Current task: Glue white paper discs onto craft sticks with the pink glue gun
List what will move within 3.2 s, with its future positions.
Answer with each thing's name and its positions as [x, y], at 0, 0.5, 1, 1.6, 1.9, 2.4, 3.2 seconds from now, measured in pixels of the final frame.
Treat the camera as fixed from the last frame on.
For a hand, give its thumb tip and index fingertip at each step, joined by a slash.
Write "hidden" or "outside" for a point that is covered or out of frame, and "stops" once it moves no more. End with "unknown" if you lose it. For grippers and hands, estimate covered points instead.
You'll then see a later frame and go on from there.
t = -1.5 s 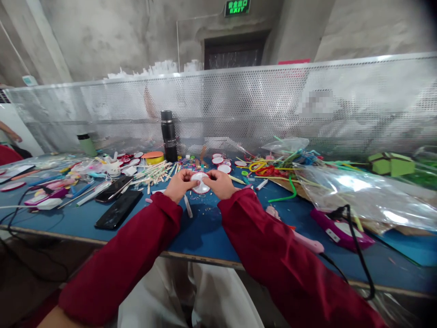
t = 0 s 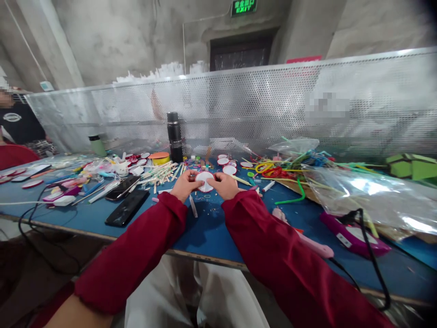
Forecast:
left hand: [205, 183]/[198, 175] [207, 183]/[200, 177] [201, 175]/[202, 178] [198, 173]/[199, 177] [196, 172]/[197, 175] stops

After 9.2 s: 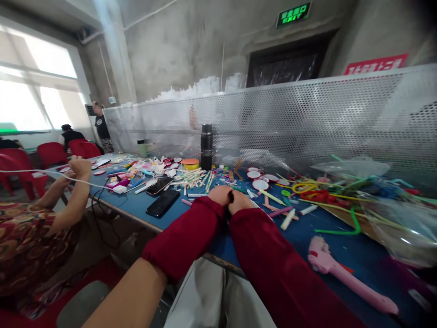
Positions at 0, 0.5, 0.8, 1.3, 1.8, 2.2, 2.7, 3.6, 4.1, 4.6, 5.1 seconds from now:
left hand: [232, 194]/[232, 195] [230, 191]/[234, 191] [203, 166]/[206, 163] [198, 206]/[201, 198] [203, 200]/[203, 197] [217, 194]/[216, 193] [211, 194]/[211, 191] [196, 179]/[196, 179] [198, 180]/[195, 177] [198, 181]/[195, 180] [229, 186]/[226, 188]
right hand: [232, 202]/[230, 194] [230, 200]/[228, 196] [216, 201]/[218, 201] [222, 199]/[226, 200] [219, 211]/[224, 210] [222, 208]/[227, 208] [218, 202]/[222, 203] [232, 197]/[234, 197] [229, 196]/[232, 197] [228, 195]/[231, 196] [228, 184]/[228, 185]

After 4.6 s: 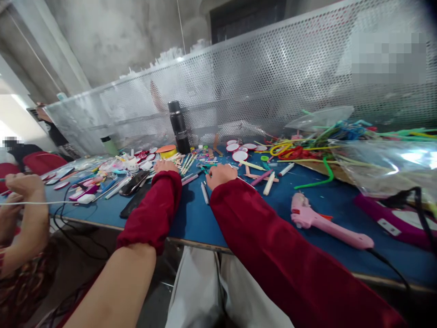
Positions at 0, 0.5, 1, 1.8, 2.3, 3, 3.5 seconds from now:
left hand: [176, 168]/[174, 168] [206, 165]/[204, 168] [207, 171]/[203, 172] [205, 165]/[205, 169] [203, 171]/[203, 177] [192, 160]/[193, 165] [190, 158]/[190, 163]
right hand: [208, 175]/[212, 175] [205, 163]/[206, 164] [217, 148]/[213, 160] [224, 150]/[218, 158] [198, 179]/[198, 182] [202, 175]/[203, 179] [201, 176]/[202, 180]

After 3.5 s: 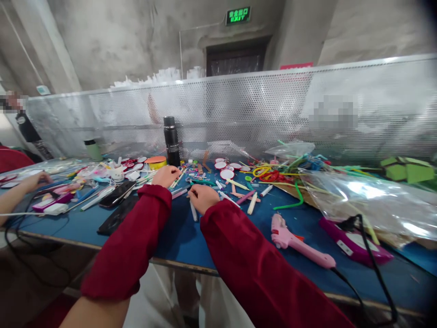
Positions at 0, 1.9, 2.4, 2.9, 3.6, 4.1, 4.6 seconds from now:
white paper disc with red rim: hidden hidden hidden hidden [187, 198] [183, 176] [181, 179]

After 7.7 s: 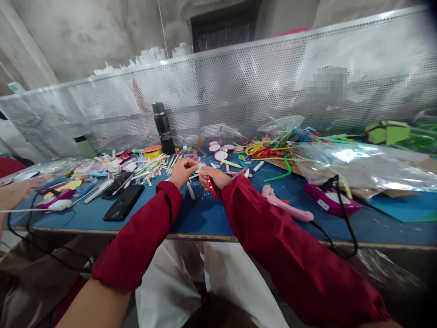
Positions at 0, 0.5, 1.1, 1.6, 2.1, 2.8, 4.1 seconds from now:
wooden craft stick: [197, 170] [208, 170] [201, 171] [200, 171] [199, 171] hidden hidden
white paper disc with red rim: [212, 188] [212, 178] [196, 166] [198, 165] [194, 163] [182, 156] [204, 174]
left hand: [199, 167]/[197, 166] [214, 174]/[211, 173] [193, 163]/[197, 163] [201, 166]/[201, 169] [199, 167]/[198, 169] [186, 161]/[186, 163] [204, 180]/[208, 163]
right hand: [198, 171]/[205, 176] [218, 159]/[216, 165] [208, 166]/[204, 166] [205, 170]/[199, 171] [207, 171]/[198, 168] [197, 178]/[189, 178] [214, 164]/[208, 165]

